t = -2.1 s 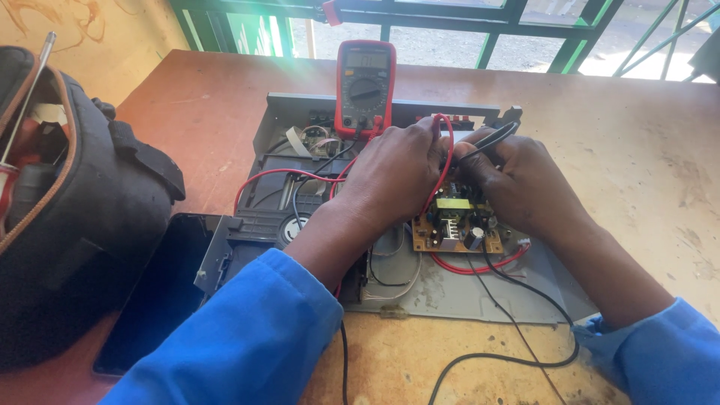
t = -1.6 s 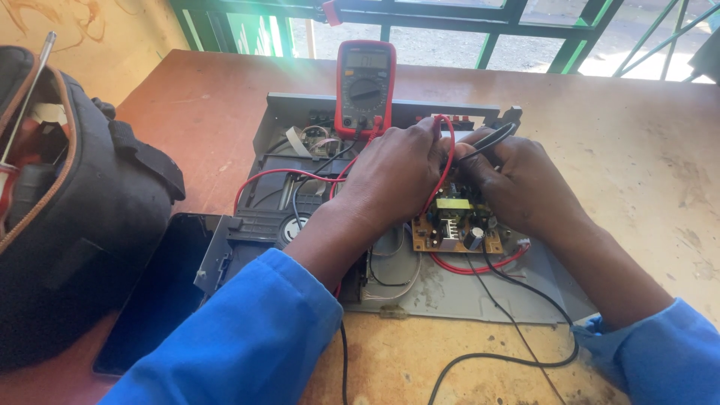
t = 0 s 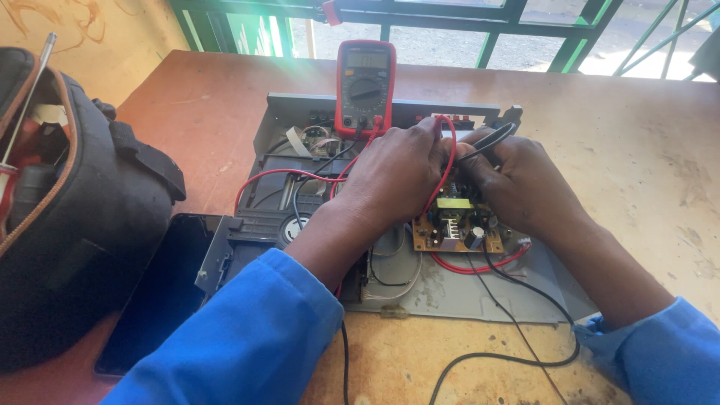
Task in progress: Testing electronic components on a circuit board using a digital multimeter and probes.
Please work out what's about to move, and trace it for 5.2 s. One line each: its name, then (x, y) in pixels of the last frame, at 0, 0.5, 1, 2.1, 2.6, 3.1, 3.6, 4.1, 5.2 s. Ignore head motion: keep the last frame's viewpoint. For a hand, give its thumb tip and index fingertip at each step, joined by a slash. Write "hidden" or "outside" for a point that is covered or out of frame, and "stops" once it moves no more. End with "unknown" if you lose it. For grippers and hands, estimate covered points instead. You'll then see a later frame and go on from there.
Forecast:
left hand: (442, 138)/(433, 143) (446, 138)/(434, 142) (450, 139)/(435, 144) (442, 138)/(434, 143) (441, 138)/(431, 149) (444, 134)/(437, 144) (442, 137)/(435, 149) (439, 126)/(431, 155) (438, 127)/(431, 161)
right hand: (452, 137)/(446, 146) (453, 138)/(444, 146) (453, 138)/(447, 148) (455, 136)/(446, 146) (456, 135)/(449, 146) (450, 133)/(446, 147) (449, 137)/(444, 147) (454, 142)/(443, 166) (454, 143)/(447, 166)

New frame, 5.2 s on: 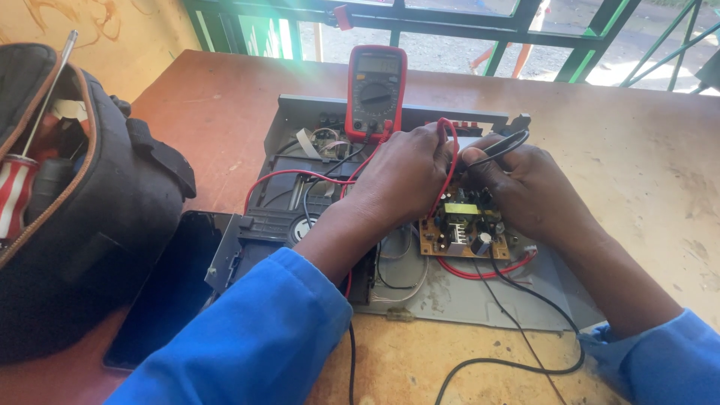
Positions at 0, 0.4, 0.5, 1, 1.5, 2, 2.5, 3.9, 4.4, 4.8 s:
left hand: (448, 133)/(440, 166) (451, 141)/(444, 152) (452, 143)/(444, 153) (451, 144)/(445, 153) (452, 144)/(444, 153) (452, 145)/(445, 153) (451, 144)/(445, 152) (439, 140)/(434, 149) stops
right hand: (465, 149)/(456, 172) (460, 141)/(452, 156) (459, 141)/(452, 156) (459, 142)/(452, 155) (461, 142)/(452, 152) (458, 142)/(449, 153) (458, 142)/(448, 152) (472, 135)/(466, 158) stops

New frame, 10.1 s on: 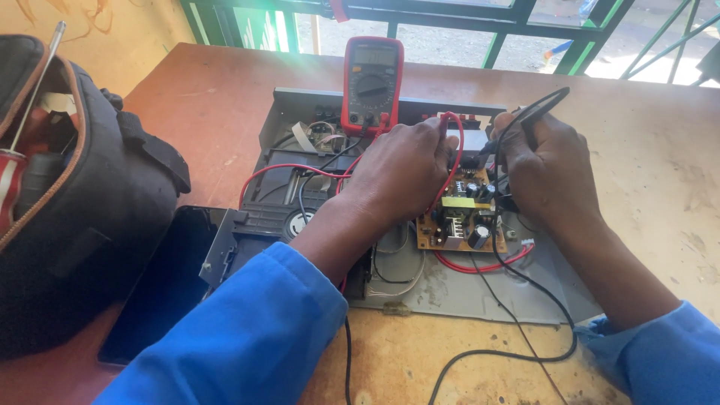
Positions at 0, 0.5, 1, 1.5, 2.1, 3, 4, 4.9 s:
black multimeter probe: (520, 119) (517, 129) (511, 131) stops
right hand: (507, 118)/(489, 143) (500, 127)/(485, 141) (492, 135)/(483, 150) (491, 137)/(482, 154) (492, 135)/(485, 160) (492, 135)/(484, 157) (491, 136)/(480, 154) (492, 135)/(484, 149)

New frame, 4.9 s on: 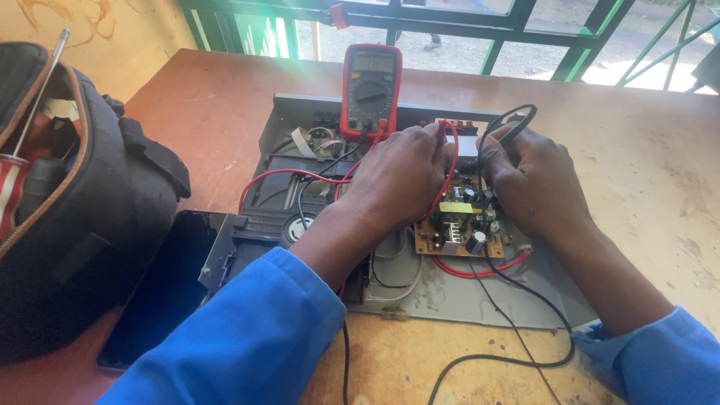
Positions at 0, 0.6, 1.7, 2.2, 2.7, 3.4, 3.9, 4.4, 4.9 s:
right hand: (489, 140)/(481, 155) (502, 137)/(493, 146) (499, 139)/(489, 151) (496, 135)/(486, 153) (488, 141)/(482, 158) (492, 140)/(485, 154) (490, 143)/(482, 158) stops

